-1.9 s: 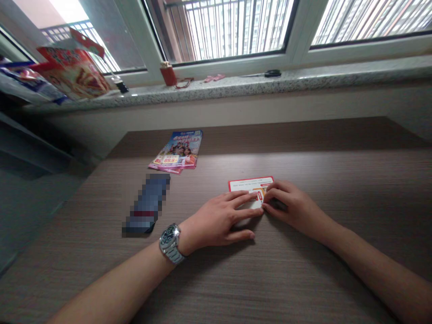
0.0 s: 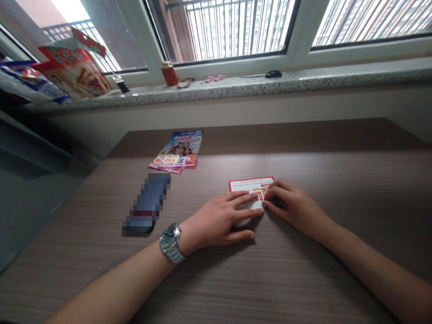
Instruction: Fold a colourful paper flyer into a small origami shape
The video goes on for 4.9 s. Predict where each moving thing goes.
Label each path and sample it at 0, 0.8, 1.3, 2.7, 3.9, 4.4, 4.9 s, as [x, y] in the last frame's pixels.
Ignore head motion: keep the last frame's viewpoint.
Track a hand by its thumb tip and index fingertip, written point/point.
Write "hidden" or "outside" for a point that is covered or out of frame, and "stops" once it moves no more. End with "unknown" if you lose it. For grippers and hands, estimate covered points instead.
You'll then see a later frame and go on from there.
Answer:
left hand: [256, 239]/[265, 214] [256, 239]/[265, 214] [256, 239]/[265, 213] [255, 235]/[264, 213] [248, 214]/[253, 209] [247, 210]/[239, 202] [240, 206]/[243, 205]
right hand: [266, 202]/[266, 203] [278, 186]/[280, 189] [279, 186]/[281, 189] [271, 209]/[256, 200] [271, 212]/[253, 204] [270, 215]/[255, 210] [270, 214]/[255, 211]

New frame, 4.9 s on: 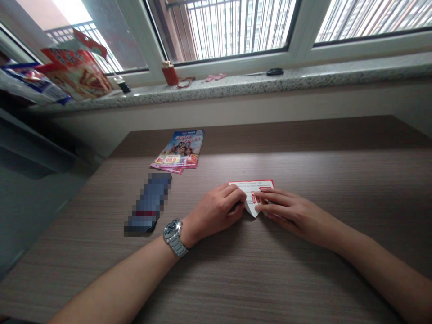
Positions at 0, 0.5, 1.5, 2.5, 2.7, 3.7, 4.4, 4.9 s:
left hand: [241, 206]/[244, 205] [246, 202]/[248, 201] [251, 221]/[258, 207] [252, 227]/[262, 207] [253, 229]/[262, 209] [257, 234]/[268, 212] stops
right hand: [271, 215]/[256, 212] [270, 219]/[252, 215] [272, 222]/[255, 211] [273, 216]/[257, 204] [274, 215]/[258, 204] [271, 214]/[258, 199] stops

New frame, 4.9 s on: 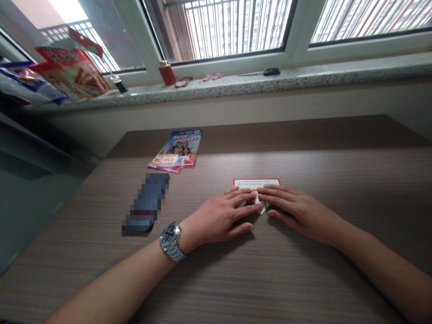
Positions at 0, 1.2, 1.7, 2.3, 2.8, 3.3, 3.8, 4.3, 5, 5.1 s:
left hand: [255, 230]/[265, 208] [253, 236]/[264, 213] [252, 237]/[265, 215] [252, 238]/[264, 214] [253, 235]/[263, 211] [251, 233]/[262, 212] [251, 233]/[260, 209] [248, 223]/[259, 210] [235, 205]/[246, 196] [234, 203]/[245, 193]
right hand: [272, 212]/[258, 199] [272, 212]/[257, 199] [272, 213]/[256, 201] [272, 215]/[255, 202] [273, 214]/[257, 208] stops

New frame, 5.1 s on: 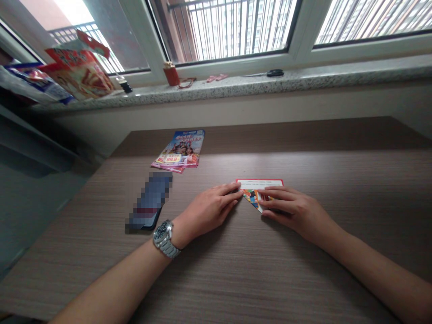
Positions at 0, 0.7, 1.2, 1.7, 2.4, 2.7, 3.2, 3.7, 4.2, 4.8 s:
left hand: [236, 203]/[247, 194] [249, 216]/[260, 202] [256, 228]/[265, 207] [258, 230]/[266, 206] [260, 234]/[269, 213] stops
right hand: [267, 211]/[259, 206] [267, 211]/[259, 205] [269, 209]/[260, 205] [271, 205]/[266, 203] [274, 199]/[273, 199] [279, 184]/[282, 188] [273, 200]/[273, 203] [276, 192]/[277, 194] [280, 185]/[284, 189] [281, 185]/[283, 189]

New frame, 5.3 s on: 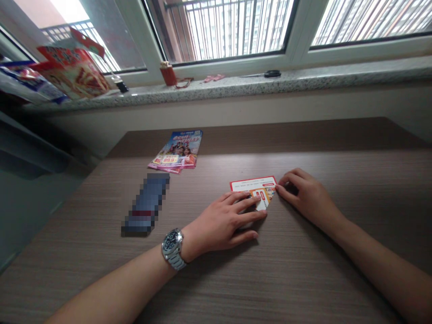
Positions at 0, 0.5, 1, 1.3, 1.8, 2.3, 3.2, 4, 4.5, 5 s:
folded red-and-white paper flyer: [255, 192] [255, 192] [255, 192] [255, 192] [255, 191] [252, 190] [245, 192] [250, 199] [251, 199] [253, 201]
right hand: [278, 186]/[280, 190] [274, 192]/[276, 195] [268, 206]/[269, 210] [271, 199]/[272, 202] [278, 186]/[279, 189] [276, 189]/[277, 192] [270, 200]/[259, 196] [272, 193]/[263, 189] [273, 191]/[267, 190] [272, 187]/[271, 189]

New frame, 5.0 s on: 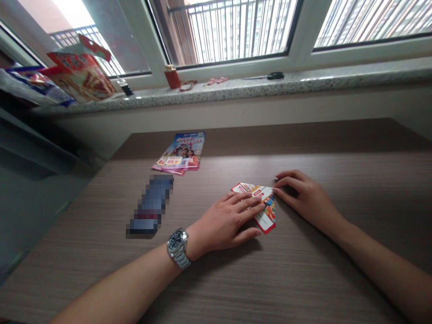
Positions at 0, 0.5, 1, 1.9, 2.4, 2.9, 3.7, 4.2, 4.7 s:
right hand: [277, 189]/[276, 191] [276, 189]/[276, 191] [277, 190]/[277, 192] [277, 190]/[276, 192] [277, 190]/[276, 192] [276, 192]/[276, 194] [276, 205]/[278, 207] stops

